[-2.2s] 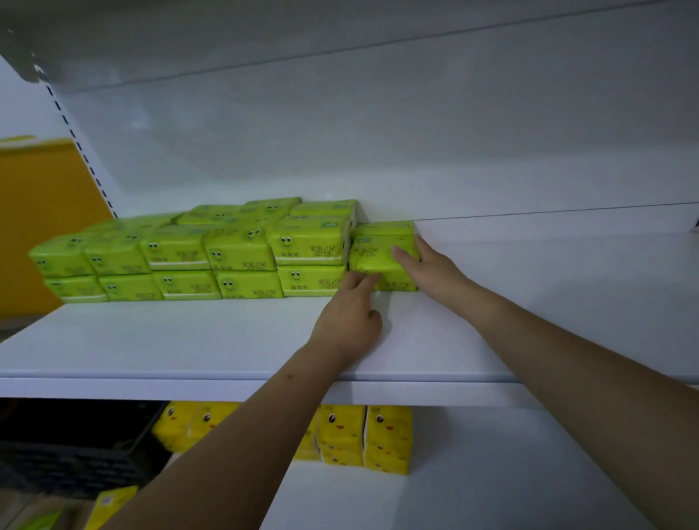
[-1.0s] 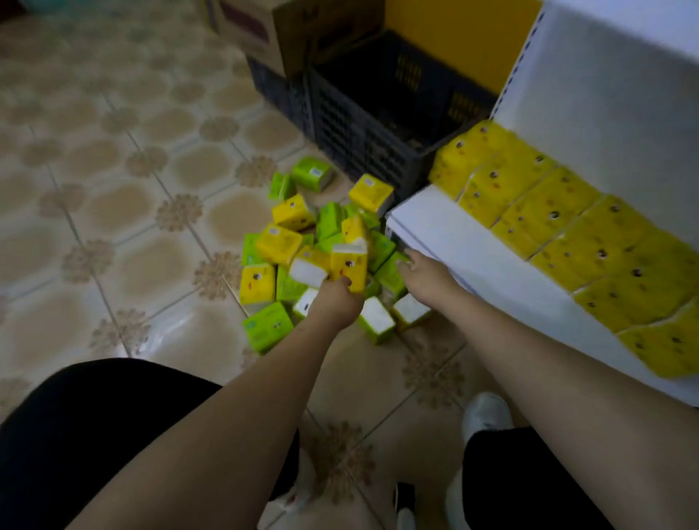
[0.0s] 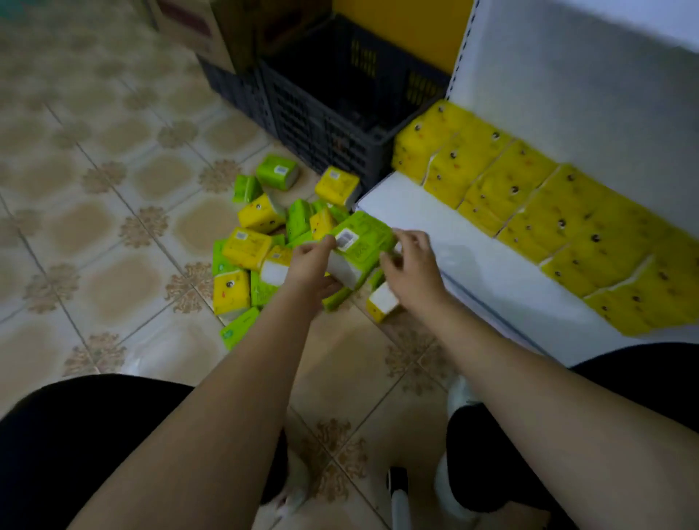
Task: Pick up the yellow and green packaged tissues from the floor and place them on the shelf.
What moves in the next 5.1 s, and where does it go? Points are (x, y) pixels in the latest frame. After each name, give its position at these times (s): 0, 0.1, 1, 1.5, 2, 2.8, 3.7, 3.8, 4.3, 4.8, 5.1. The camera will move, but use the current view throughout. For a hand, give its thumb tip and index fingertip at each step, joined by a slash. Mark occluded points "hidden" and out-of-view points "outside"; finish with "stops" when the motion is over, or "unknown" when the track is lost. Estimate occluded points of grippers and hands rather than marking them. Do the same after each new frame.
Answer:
green tissue pack: (359, 247) (400, 214) hidden outside hidden hidden hidden hidden hidden hidden hidden
green tissue pack: (240, 328) (240, 328) (240, 328) (240, 328) (240, 328) (240, 328) (232, 333) (224, 328) (322, 112) hidden hidden
left hand: (339, 234)/(331, 243) (364, 207)/(356, 212) unknown
right hand: (386, 247)/(395, 228) (421, 208)/(432, 189) unknown

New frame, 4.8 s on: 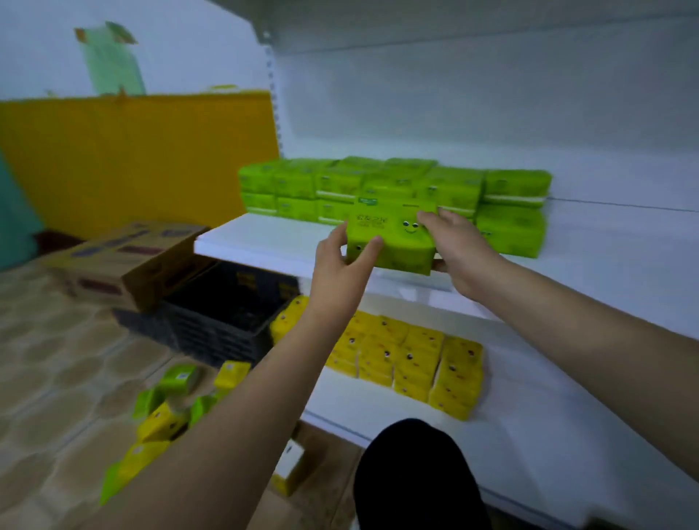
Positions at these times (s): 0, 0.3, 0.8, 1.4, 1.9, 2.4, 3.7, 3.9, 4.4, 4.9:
green tissue pack: (391, 235) (527, 193) (510, 200) (501, 200) (501, 200) (501, 200) (501, 200) (501, 200) hidden hidden
yellow tissue pack: (180, 465) (180, 465) (180, 465) (180, 465) (180, 465) (180, 465) (239, 362) (324, 347) (488, 390) (509, 409)
left hand: (389, 234)/(372, 217) (447, 219)/(429, 196) (493, 254)/(501, 229) (450, 245)/(448, 223) (221, 349)/(219, 332) (195, 484)/(187, 486) (231, 387)/(220, 358) (321, 368)/(311, 340) (464, 385)/(469, 371) (467, 409)/(471, 390)
right hand: (425, 211)/(419, 218) (552, 180)/(541, 190) (533, 187)/(520, 191) (509, 163)/(532, 150) (221, 301)/(229, 281) (226, 425)/(233, 403) (244, 334)/(246, 352) (332, 327)/(328, 333) (506, 384)/(505, 389) (506, 410)/(534, 421)

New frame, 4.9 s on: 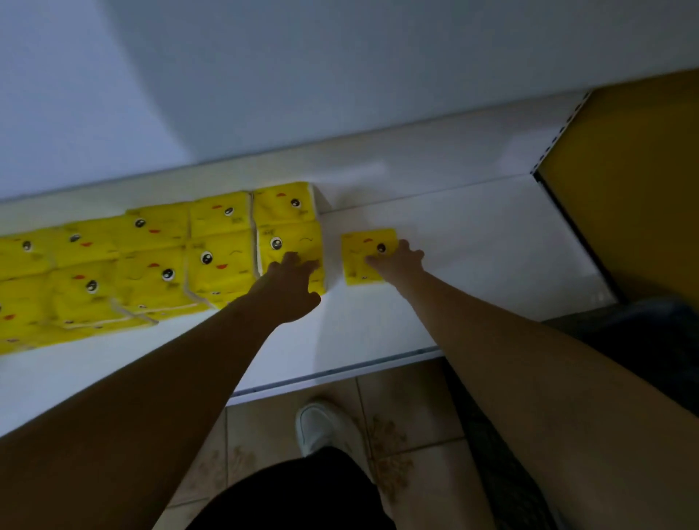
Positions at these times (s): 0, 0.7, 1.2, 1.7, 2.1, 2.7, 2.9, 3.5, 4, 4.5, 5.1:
yellow tissue pack: (368, 256) (343, 213) stops
yellow tissue pack: outside outside outside outside outside outside outside (330, 242) (369, 256) (351, 254) (356, 262)
left hand: (317, 292)/(314, 259) (303, 289)/(306, 257) (193, 347)/(180, 310) outside outside outside outside (293, 257)/(234, 232) (318, 294)/(292, 253) (310, 285)/(287, 251) (6, 447)/outside
right hand: (365, 257)/(398, 249) (335, 232)/(359, 224) (162, 276)/(185, 238) outside outside outside outside (351, 215)/(359, 235) (392, 246)/(402, 252) (368, 240)/(381, 251) outside

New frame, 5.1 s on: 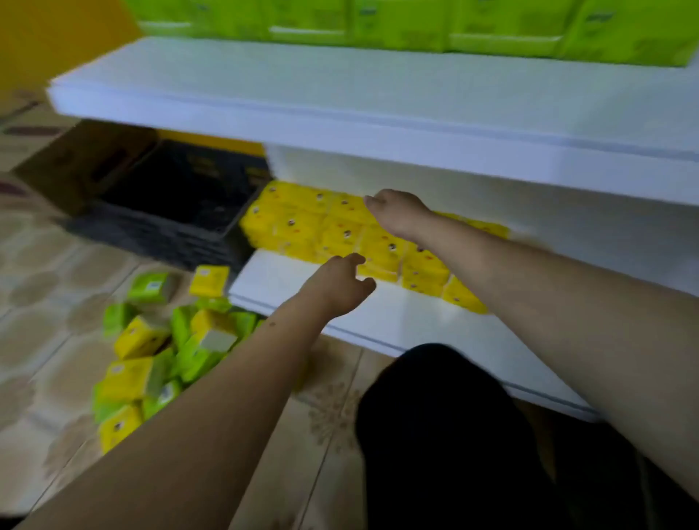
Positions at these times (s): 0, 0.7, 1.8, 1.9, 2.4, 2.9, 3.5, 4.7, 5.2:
green tissue pack: (186, 419) (186, 419) (157, 306) (158, 273) hidden outside outside hidden hidden
left hand: (358, 285)/(347, 261) (232, 419)/(223, 413) (154, 343)/(146, 302) (135, 321)/(127, 270) (577, 142)/outside outside (656, 39)/outside (188, 286)/(162, 241) (210, 401)/(196, 396)
right hand: (353, 202)/(366, 223) (248, 353)/(261, 337) (187, 266)/(195, 269) (195, 237)/(206, 235) outside outside outside (35, 138)/(58, 95) (197, 345)/(201, 328)

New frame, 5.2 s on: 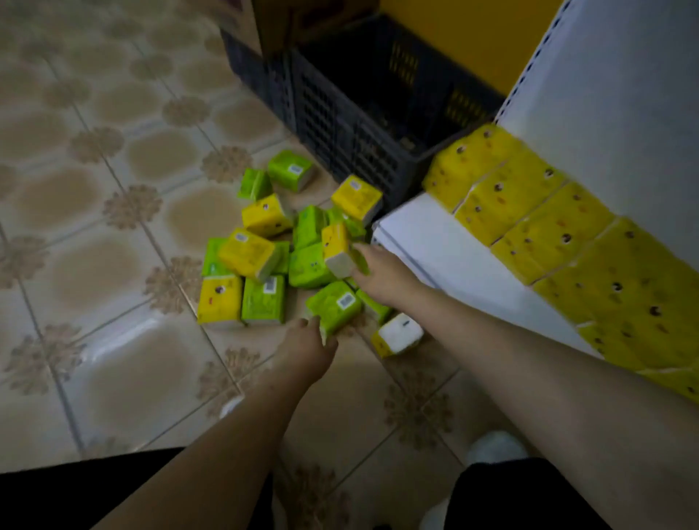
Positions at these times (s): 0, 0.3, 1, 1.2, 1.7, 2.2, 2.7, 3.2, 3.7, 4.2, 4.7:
green tissue pack: (334, 306) (335, 305) (342, 260) (378, 182) hidden hidden hidden hidden hidden hidden hidden
yellow tissue pack: (396, 335) (396, 335) (396, 335) (396, 335) (396, 335) (396, 335) (396, 335) (396, 335) (396, 335) (395, 334) (392, 310)
left hand: (333, 335)/(315, 317) (331, 313)/(313, 301) (318, 246)/(305, 242) (368, 187)/(346, 166) unknown
right hand: (350, 273)/(356, 254) (346, 304)/(359, 302) (371, 232)/(373, 240) (447, 136)/(445, 142) unknown

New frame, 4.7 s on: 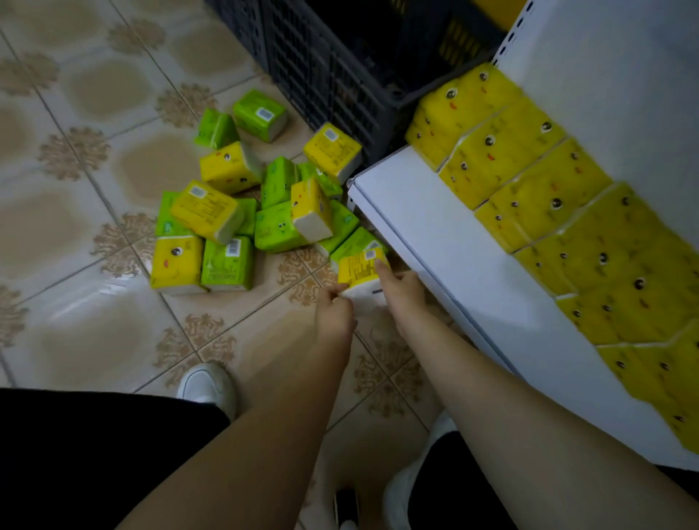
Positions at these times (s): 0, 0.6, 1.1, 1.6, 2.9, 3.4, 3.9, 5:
yellow tissue pack: (363, 278) outside outside outside outside outside stops
yellow tissue pack: (311, 210) (311, 210) (311, 210) (311, 210) (311, 210) (311, 210) (311, 210) (408, 178)
left hand: (346, 308)/(351, 290) outside/(569, 193) outside outside outside (580, 356)/(566, 296) (285, 293)/(264, 267) (369, 185)/(383, 193)
right hand: (377, 260)/(381, 282) outside unknown

